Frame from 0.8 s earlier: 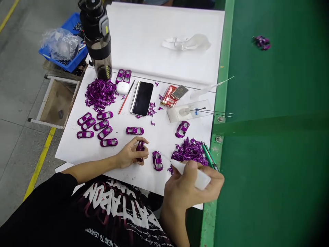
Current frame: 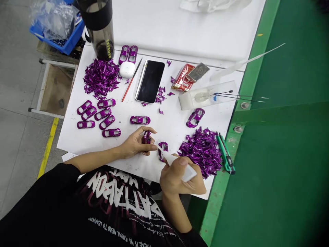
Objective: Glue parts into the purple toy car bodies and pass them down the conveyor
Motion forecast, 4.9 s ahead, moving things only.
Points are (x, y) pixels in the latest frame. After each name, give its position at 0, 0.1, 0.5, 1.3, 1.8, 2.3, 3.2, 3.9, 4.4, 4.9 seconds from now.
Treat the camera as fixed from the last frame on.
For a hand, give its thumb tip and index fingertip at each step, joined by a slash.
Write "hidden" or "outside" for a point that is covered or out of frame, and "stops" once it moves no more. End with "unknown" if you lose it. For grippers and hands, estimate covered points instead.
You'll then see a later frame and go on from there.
purple toy car body: (147, 139) (146, 139) (146, 139) (137, 152) (136, 156) (141, 157) (141, 157) (113, 175) (123, 171) (125, 168)
white glue bottle: (181, 167) (181, 167) (182, 166) (173, 124) stops
left hand: (160, 149)/(154, 134) (160, 148)/(154, 134) (160, 148)/(154, 133) (148, 158)/(144, 144) (146, 160)/(141, 147) (144, 150)/(146, 147) (142, 147)/(143, 146) (118, 186)/(115, 160) unknown
right hand: (178, 156)/(170, 161) (178, 156)/(170, 160) (177, 155)/(170, 162) (183, 164)/(182, 159) (177, 177)/(176, 174) (160, 162)/(159, 157) (139, 159)/(139, 149) (110, 179)/(115, 165) (121, 173)/(121, 168) (122, 172)/(122, 167)

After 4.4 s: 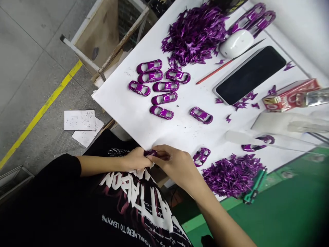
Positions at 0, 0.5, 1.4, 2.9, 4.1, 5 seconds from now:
purple toy car body: (154, 154) (153, 152) (198, 135) (201, 132) (182, 136) (197, 145)
white glue bottle: (238, 138) (238, 138) (275, 156) (265, 155) hidden (252, 139)
right hand: (150, 155)/(152, 150) (150, 154)/(153, 150) outside/(294, 146) (279, 150)/(272, 145) (219, 60)/(209, 63) (212, 152)/(206, 145)

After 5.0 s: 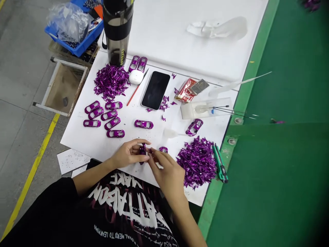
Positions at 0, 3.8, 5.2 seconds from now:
purple toy car body: hidden (132, 158) (142, 155)
left hand: (150, 158)/(150, 144) (131, 158)/(138, 148) (154, 152)/(147, 144)

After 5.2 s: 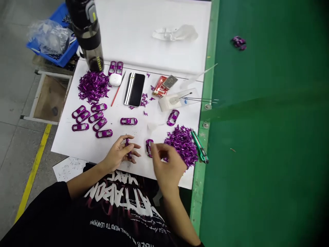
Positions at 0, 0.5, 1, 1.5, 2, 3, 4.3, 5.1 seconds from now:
purple toy car body: (129, 149) (127, 144) (127, 144) (127, 144) (127, 144) (127, 148) (130, 150) (112, 169)
white glue bottle: (153, 127) (164, 151) (155, 163) (156, 160) (169, 152) (150, 127) stops
left hand: (137, 144)/(133, 139) (135, 147)/(133, 134) (136, 149)/(134, 135) (136, 147)/(134, 134) (136, 149)/(134, 134) (135, 150)/(132, 141) (130, 140)/(131, 142) (119, 179)/(113, 178)
right hand: (150, 143)/(152, 144) (162, 139)/(160, 144) (148, 152)/(149, 166) (149, 151)/(148, 162) (169, 143)/(159, 141) (175, 136)/(176, 133) (127, 148)/(126, 141) (108, 172)/(111, 166)

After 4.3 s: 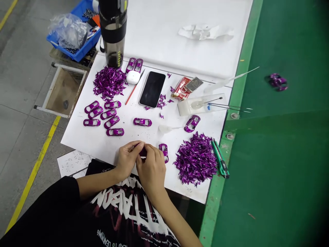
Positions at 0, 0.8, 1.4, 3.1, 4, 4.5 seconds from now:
purple toy car body: (142, 152) (119, 169) (122, 168) (137, 144) stops
white glue bottle: (164, 128) (164, 128) (164, 128) (171, 165) hidden hidden
left hand: (145, 143)/(144, 144) (126, 181)/(119, 179) (129, 179)/(125, 175) (149, 150)/(143, 134) (147, 148)/(143, 134) (141, 146)/(142, 134)
right hand: (140, 150)/(140, 142) (115, 172)/(118, 167) (120, 169)/(123, 163) (161, 152)/(162, 166) unknown

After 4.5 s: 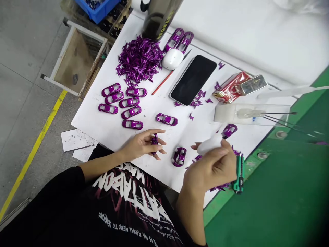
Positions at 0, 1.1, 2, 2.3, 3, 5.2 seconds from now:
purple toy car body: (155, 142) (154, 142) (156, 147) (161, 143) (162, 144) (160, 147)
left hand: (165, 148)/(165, 132) (165, 149)/(165, 134) (164, 150)/(165, 137) (170, 153)/(169, 134) (165, 150)/(171, 136) (164, 154)/(169, 141)

